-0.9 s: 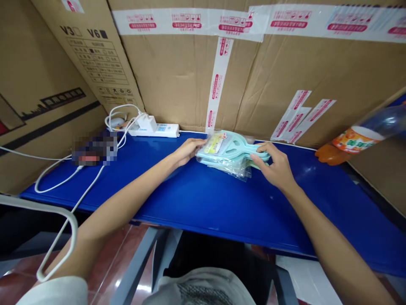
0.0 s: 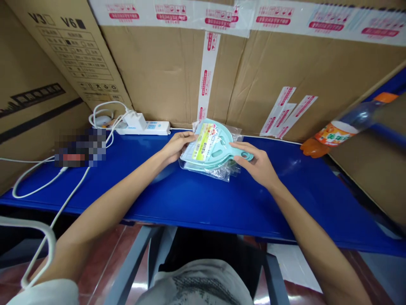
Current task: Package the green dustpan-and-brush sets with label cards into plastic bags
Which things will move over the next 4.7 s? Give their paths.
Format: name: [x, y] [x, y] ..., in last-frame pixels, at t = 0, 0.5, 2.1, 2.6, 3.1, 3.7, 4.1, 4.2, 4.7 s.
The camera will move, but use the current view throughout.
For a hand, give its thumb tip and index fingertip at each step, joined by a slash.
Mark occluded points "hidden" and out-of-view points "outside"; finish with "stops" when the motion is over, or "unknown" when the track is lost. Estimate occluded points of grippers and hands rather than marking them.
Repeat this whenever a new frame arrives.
light blue dustpan-and-brush set: [214, 146] [219, 141] [185, 133] [181, 136] [177, 139] [183, 140] [177, 138] [167, 138] [178, 176]
light blue dustpan-and-brush set: [213, 159] [213, 159] [213, 159] [213, 159] [213, 159] [197, 155] [198, 153] [199, 151] [220, 144]
clear plastic bag: [211, 144] [227, 139] [290, 158] [283, 160] [288, 167] stops
clear plastic bag: hidden hidden [194, 158] [194, 158] [194, 158] [190, 157] [190, 155] [190, 153] [210, 142]
yellow label card: [204, 141] [205, 137] [174, 132] [171, 134] [167, 136] [171, 138] [167, 136] [158, 134] [172, 163]
yellow label card: hidden hidden [193, 152] [193, 152] hidden hidden hidden hidden [199, 137]
left hand: [201, 136]/[197, 139] [203, 134]/[199, 136] [172, 130]/[177, 126] unknown
right hand: [233, 155]/[229, 143] [249, 142]/[245, 134] [305, 143]/[306, 138] [305, 147]/[302, 142] [256, 143]/[251, 135] [224, 164]/[214, 155] [219, 163]/[221, 161] [220, 162]/[223, 160] [236, 152]/[234, 150]

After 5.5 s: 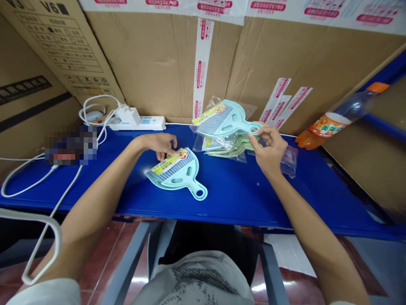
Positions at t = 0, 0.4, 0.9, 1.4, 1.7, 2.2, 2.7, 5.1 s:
light blue dustpan-and-brush set: [225, 121] [213, 132] [236, 116] [231, 119] [225, 126] [212, 132] [208, 138] [176, 168]
clear plastic bag: [221, 119] [208, 130] [229, 114] [224, 117] [220, 123] [209, 130] [208, 136] [298, 154]
yellow label card: [169, 161] [169, 163] [169, 165] [169, 147] [155, 145] hidden hidden [152, 149]
yellow label card: [209, 114] [186, 128] [166, 157] [157, 143] [151, 143] hidden hidden [159, 148]
left hand: [179, 158]/[175, 150] [185, 129]/[181, 127] [174, 160]/[175, 155] [173, 144]/[168, 143] [166, 134]/[158, 135] [193, 127]/[191, 122] [193, 134]/[191, 131] unknown
right hand: [249, 134]/[254, 134] [242, 140]/[254, 139] [260, 131]/[275, 133] [257, 133]/[271, 135] [249, 138]/[263, 138] [238, 145]/[250, 147] [244, 142]/[242, 135] [317, 149]/[315, 137]

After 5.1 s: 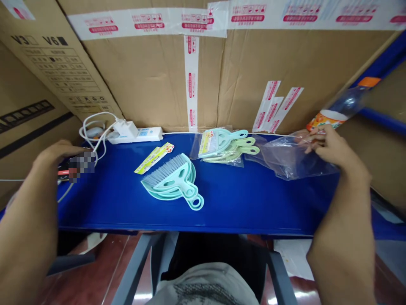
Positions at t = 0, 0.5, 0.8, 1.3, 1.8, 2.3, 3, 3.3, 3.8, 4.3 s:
light blue dustpan-and-brush set: [219, 141] [219, 141] [219, 141] [218, 141] [221, 132] [204, 143] [190, 130] [190, 129] [214, 148] [201, 140]
clear plastic bag: [295, 155] [277, 156] [278, 156] [290, 159] stops
clear plastic bag: [208, 143] [208, 143] [208, 143] [209, 143] [214, 131] [201, 141] [231, 133] [233, 143] [236, 179] [225, 178]
yellow label card: [206, 142] [206, 142] [206, 142] [206, 142] [204, 128] [188, 140] [173, 127] [173, 127] [161, 138] [154, 157]
right hand: [314, 149]/[310, 136] [282, 142]/[270, 133] [268, 137]/[264, 130] [240, 133]/[238, 133] [250, 128]/[249, 130] [237, 137]/[235, 139] [253, 131]/[253, 126] [253, 132]/[249, 133] [242, 134]/[241, 145] [232, 138]/[227, 148]

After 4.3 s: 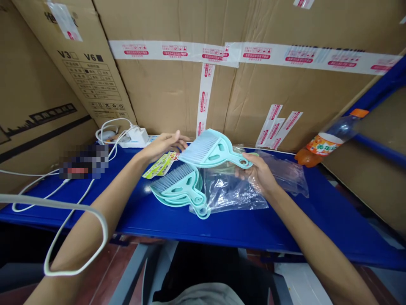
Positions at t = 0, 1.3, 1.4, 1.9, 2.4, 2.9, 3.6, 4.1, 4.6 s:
light blue dustpan-and-brush set: [211, 151] [173, 176] [173, 175] [172, 175] [172, 175] [169, 168] [174, 178] [180, 181] [179, 180]
green dustpan-and-brush set: [240, 160] [240, 160] [240, 160] [231, 159] stops
clear plastic bag: [235, 188] [283, 175] [281, 171] [287, 173] stops
left hand: [182, 132]/[188, 143] [172, 169]/[180, 163] [172, 169]/[181, 162] [169, 162]/[165, 155] unknown
right hand: [241, 152]/[235, 161] [290, 162]/[285, 142] [285, 153]/[281, 135] [248, 162]/[245, 157] [247, 161]/[248, 159] [247, 161]/[249, 159] [201, 219]/[188, 189] [202, 223]/[203, 207] [206, 220]/[213, 214]

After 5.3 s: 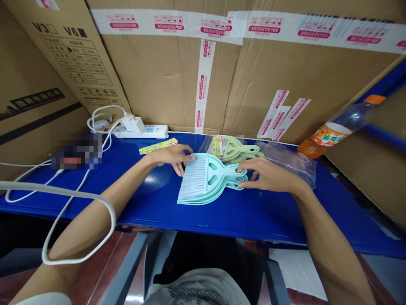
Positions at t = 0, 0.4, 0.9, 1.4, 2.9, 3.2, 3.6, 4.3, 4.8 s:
light blue dustpan-and-brush set: [206, 176] [204, 174] [204, 178] [206, 178] [195, 180] stops
green dustpan-and-brush set: [232, 148] [232, 148] [232, 148] [232, 148] [227, 134] [220, 137] [218, 139] [231, 131] [218, 136]
clear plastic bag: [223, 147] [223, 147] [223, 147] [223, 147] [219, 132] [214, 135] [210, 138] [224, 130] [212, 136]
yellow label card: [218, 146] [218, 146] [218, 146] [218, 146] [210, 127] [202, 131] [201, 134] [156, 133] hidden
left hand: [200, 162]/[194, 156] [202, 153]/[195, 160] [203, 155]/[192, 160] [199, 158]/[191, 159] [182, 120]/[181, 120] [186, 124]/[184, 123] [192, 128]/[189, 124] [164, 126]/[163, 126] [190, 130]/[191, 127]
right hand: [235, 187]/[239, 180] [234, 194]/[248, 192] [234, 190]/[241, 187] [235, 182]/[238, 176] [260, 136]/[259, 136] [254, 138]/[253, 138] [251, 139]/[250, 139] [265, 134]/[264, 136] [255, 138]/[254, 139]

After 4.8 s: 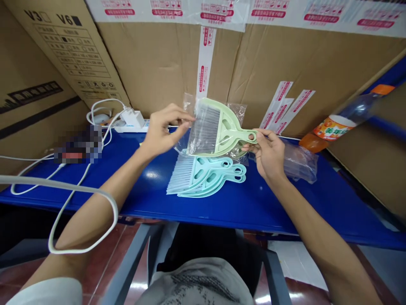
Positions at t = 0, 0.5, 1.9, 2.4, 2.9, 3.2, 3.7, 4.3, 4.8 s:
green dustpan-and-brush set: [218, 130] [212, 137] [178, 174] [175, 171] [177, 166] [154, 167] stops
green dustpan-and-brush set: [239, 148] [239, 148] [239, 148] [231, 144] [236, 136] [246, 112] [218, 119] [215, 126] [219, 127]
clear plastic bag: [213, 127] [215, 132] [287, 153] [297, 155] stops
clear plastic bag: hidden hidden [225, 145] [224, 144] [228, 138] [236, 114] [214, 126] [212, 131] [212, 132]
yellow label card: hidden hidden [224, 143] [222, 143] [226, 137] [231, 112] [202, 124] [200, 131] [200, 133]
left hand: [190, 123]/[191, 120] [200, 133]/[197, 129] [179, 164]/[182, 154] [177, 162]/[176, 155] [175, 151]/[170, 149] [177, 119]/[175, 122] [197, 125]/[190, 124] [194, 123]/[194, 128] [195, 127]/[196, 128]
right hand: [256, 130]/[255, 131] [256, 131]/[246, 136] [276, 134]/[271, 133] [247, 156]/[243, 141] [252, 138]/[249, 131] [261, 126]/[263, 114] [239, 141]/[241, 123] [236, 144]/[235, 127] [237, 144]/[236, 128]

